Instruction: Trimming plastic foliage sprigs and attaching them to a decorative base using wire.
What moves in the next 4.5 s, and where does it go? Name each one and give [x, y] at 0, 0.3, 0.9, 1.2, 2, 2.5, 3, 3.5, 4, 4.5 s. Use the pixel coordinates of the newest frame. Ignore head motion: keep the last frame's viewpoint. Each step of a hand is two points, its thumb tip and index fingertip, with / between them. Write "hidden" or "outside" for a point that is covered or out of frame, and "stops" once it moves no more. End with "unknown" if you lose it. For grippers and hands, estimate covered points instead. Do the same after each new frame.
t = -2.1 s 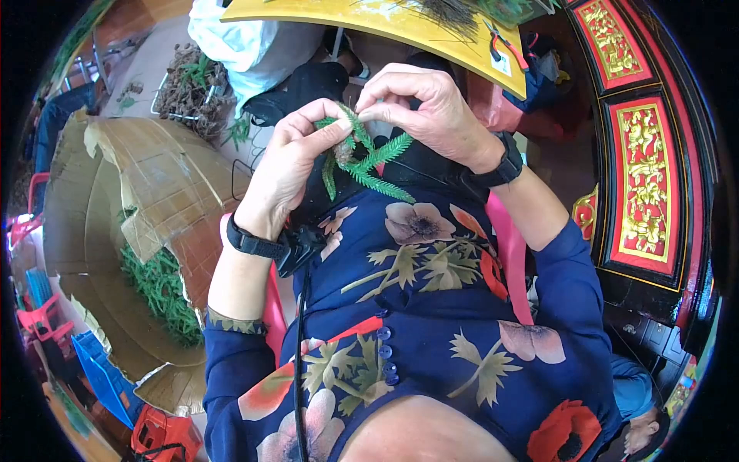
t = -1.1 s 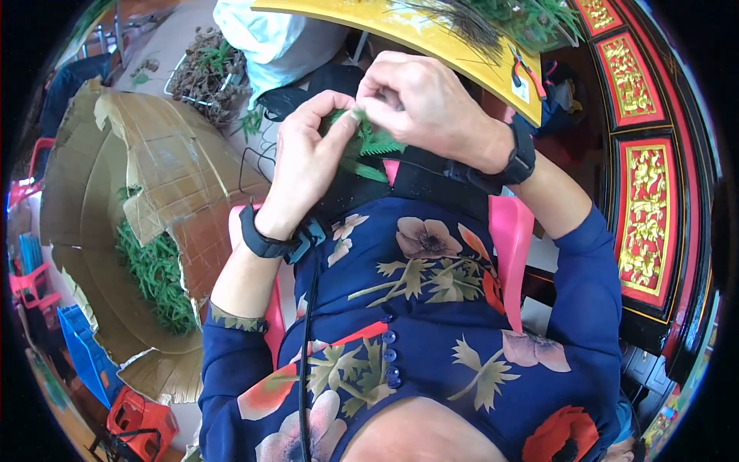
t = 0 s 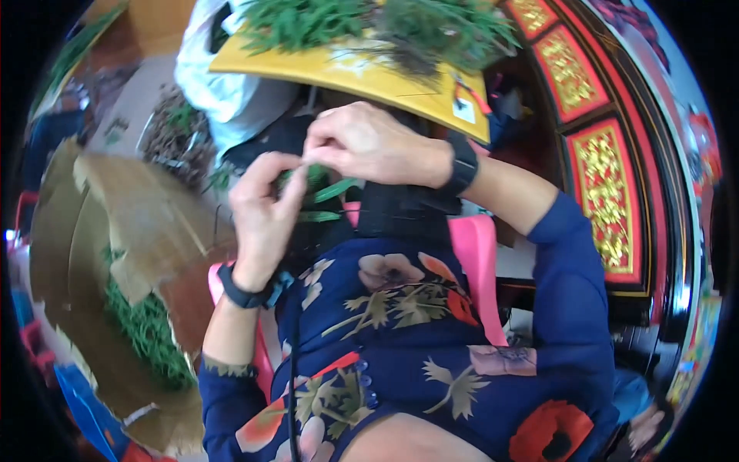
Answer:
green foliage sprig with pine cone: [313, 187] [292, 190] [302, 194] [299, 193] [310, 202] [309, 213] [311, 224] [308, 202] [308, 222] [301, 199]
red-handled needle-nose pliers: [462, 90] [463, 88] [465, 86] [469, 90] [347, 132] [344, 142] [333, 149] [339, 139] [339, 142] [331, 149]
left hand: [302, 171]/[300, 171] [285, 164]/[283, 164] [292, 161]/[290, 157] [295, 165]/[290, 161] [309, 176]/[301, 169] [309, 178]/[302, 171] [310, 187]/[318, 163] [304, 164]/[298, 165] [308, 170]/[307, 167] [299, 161]/[295, 158]
right hand: [322, 151]/[328, 147] [412, 87]/[428, 82] [453, 101]/[465, 103] [465, 101]/[482, 95] [367, 141]/[362, 116] [365, 144]/[345, 123] [352, 149]/[334, 123] [358, 160]/[359, 144] [355, 146]/[339, 120] [353, 167]/[355, 150]

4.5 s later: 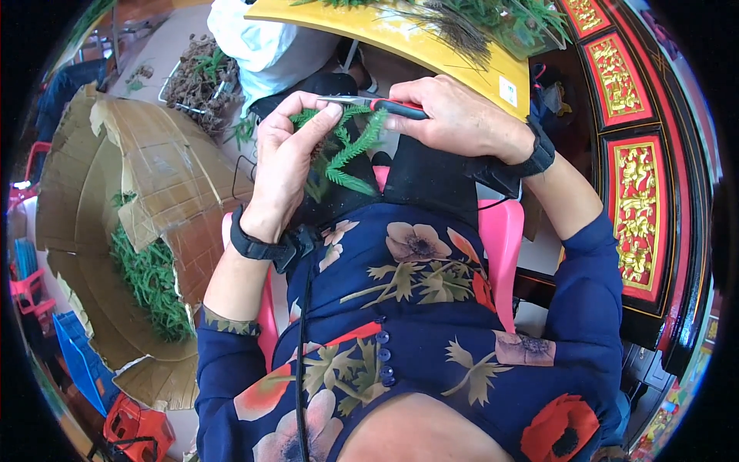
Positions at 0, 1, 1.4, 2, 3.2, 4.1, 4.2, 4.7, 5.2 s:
green foliage sprig with pine cone: [335, 152] [333, 180] [337, 152] [330, 146] [336, 145] [334, 133] stops
red-handled needle-nose pliers: [375, 104] [387, 94] [384, 81] [377, 110] [372, 98] [364, 96] [364, 98] [365, 99] [368, 106]
left hand: [338, 112]/[334, 109] [332, 121]/[347, 125] [331, 106]/[338, 103] [321, 101]/[328, 98] [322, 107]/[332, 103] unknown
right hand: [393, 128]/[396, 111] [404, 106]/[388, 78] [400, 115]/[414, 103] [390, 135]/[405, 119] [402, 93]/[408, 84] [390, 124]/[391, 112] [389, 128]/[389, 115] [379, 133]/[387, 127] [384, 137]/[387, 123]

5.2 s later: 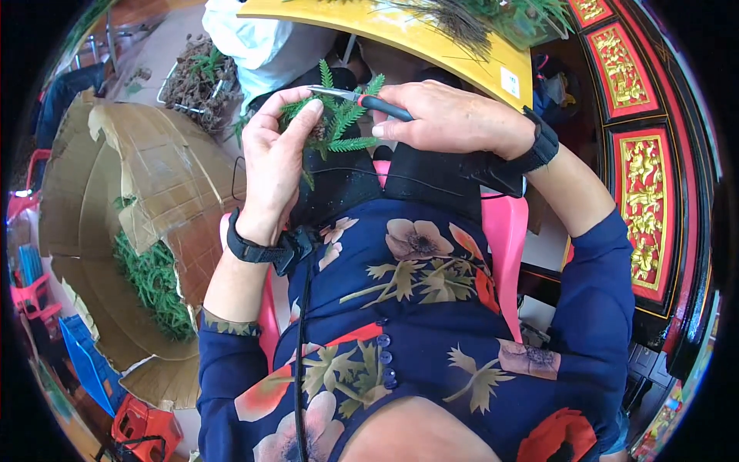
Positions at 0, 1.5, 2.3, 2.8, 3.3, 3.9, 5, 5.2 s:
green foliage sprig with pine cone: [330, 124] [332, 142] [367, 126] [303, 131] [299, 134] [351, 117] [378, 131] [362, 115]
red-handled needle-nose pliers: [363, 100] [360, 94] [375, 92] [499, 32] [534, 129] hidden [398, 117] [432, 69]
left hand: [316, 106]/[317, 92] [314, 103]/[321, 97] [346, 106]/[352, 94] [311, 115]/[308, 94] [310, 122]/[309, 100] [367, 109]/[369, 87] [374, 140]/[358, 98] [330, 124]/[314, 89]
right hand: [380, 132]/[383, 117] [380, 124]/[390, 104] [404, 107]/[412, 91] [429, 40]/[437, 60] [525, 108]/[522, 115] [538, 155]/[541, 149] [389, 133]/[386, 122] [398, 103]/[400, 95]

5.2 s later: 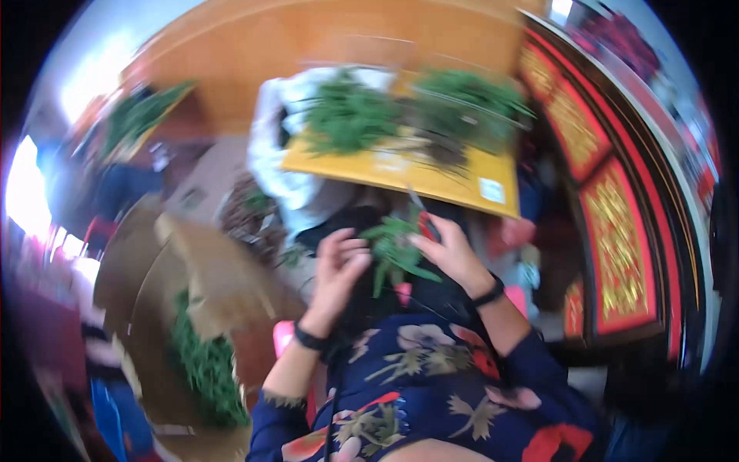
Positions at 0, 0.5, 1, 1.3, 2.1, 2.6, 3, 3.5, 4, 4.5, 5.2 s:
green foliage sprig with pine cone: [394, 247] [469, 79] [465, 91] hidden hidden hidden hidden hidden hidden hidden hidden
red-handled needle-nose pliers: [423, 217] [508, 87] [503, 184] [497, 170] stops
small brown pine cone: hidden hidden hidden hidden hidden hidden hidden [417, 136] [412, 129] [396, 140] [365, 191]
thin brown wire: hidden hidden hidden hidden hidden hidden hidden [445, 197] hidden hidden [403, 175]
left hand: [366, 258]/[354, 232] [364, 255]/[358, 238] [365, 256]/[359, 239] [364, 255]/[363, 243] [440, 148]/[440, 144] [432, 153]/[430, 153] [420, 138]/[420, 138] [415, 140]/[414, 132] [414, 129]/[410, 126] [396, 133]/[396, 136] [371, 198]/[367, 182]
right hand: [414, 238]/[416, 231] [494, 71]/[489, 78] [487, 181]/[498, 189] [483, 181]/[506, 178] [460, 168]/[454, 167] [458, 165]/[459, 164] [467, 164]/[467, 162] [452, 202]/[457, 197] [444, 207]/[448, 204] [480, 166]/[476, 169] [418, 185]/[408, 183]

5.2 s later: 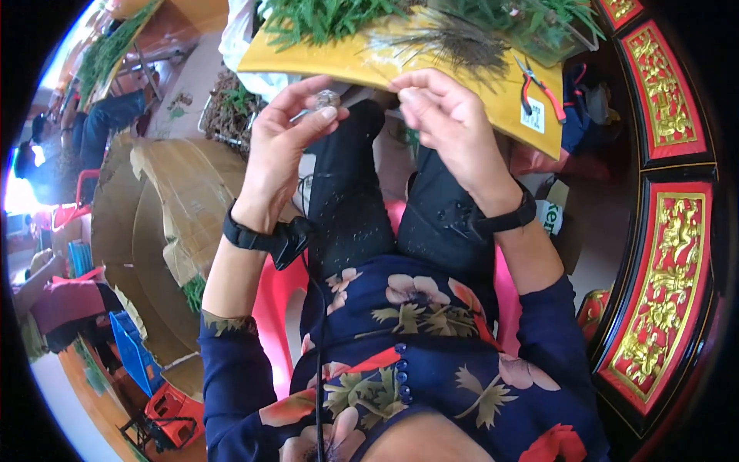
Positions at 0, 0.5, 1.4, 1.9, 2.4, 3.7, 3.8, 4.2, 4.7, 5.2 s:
small brown pine cone: [327, 100] [250, 203] [259, 216] [252, 216] [256, 222] [280, 229] [283, 230] [292, 235] [286, 229] [273, 237]
thin brown wire: [382, 79] [263, 211] [266, 220] [266, 218] [264, 222] [271, 221] [271, 219] [279, 214] [283, 217] [280, 227]
left hand: [334, 112]/[331, 86] [258, 216]/[241, 188] [264, 222]/[247, 203] [230, 219]/[240, 203] [235, 226]/[246, 206] [267, 224]/[263, 209] [274, 222]/[266, 207] [288, 227]/[302, 221] [281, 223]/[291, 230] [272, 225]/[280, 240]
right hand: [406, 95]/[391, 89] [281, 211]/[276, 207] [279, 221]/[278, 218] [283, 218]/[281, 217] [279, 219]/[276, 217] [282, 220]/[278, 212] [279, 223]/[275, 213] [287, 217]/[286, 215] [291, 218]/[288, 216] [295, 223]/[282, 222]

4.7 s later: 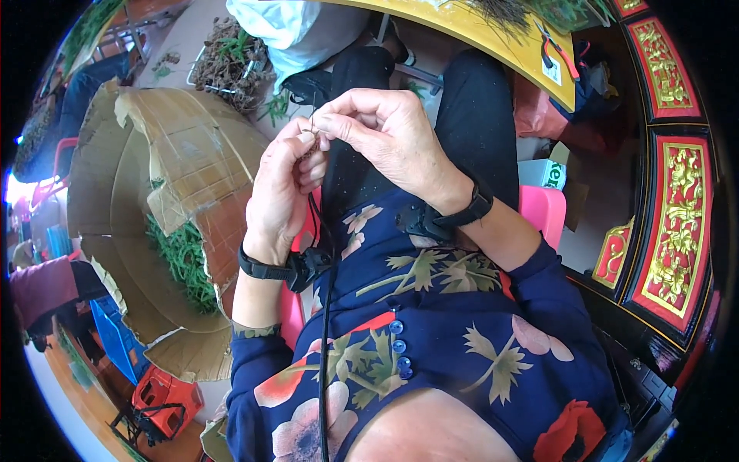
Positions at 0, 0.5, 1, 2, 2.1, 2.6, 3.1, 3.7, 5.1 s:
small brown pine cone: [312, 142] [296, 151] [310, 152] [338, 141] [334, 140] [330, 156] [339, 101] [403, 48] [398, 73]
thin brown wire: [312, 125] [308, 136] [315, 135] [345, 130] [342, 124] [335, 137] [342, 88] [421, 36] [415, 60]
left hand: [307, 134]/[319, 144] [296, 136]/[305, 154] [302, 138]/[327, 155] [343, 140]/[337, 137] [341, 138]/[341, 138] [315, 138]/[344, 156] [329, 93]/[353, 110] outside outside
right hand: [326, 122]/[319, 123] [329, 130]/[316, 124] [337, 134]/[325, 125] [361, 122]/[354, 116] [362, 125]/[350, 114] [360, 134]/[343, 131] [353, 90]/[356, 79] [427, 38]/[422, 46] [416, 66]/[414, 72]

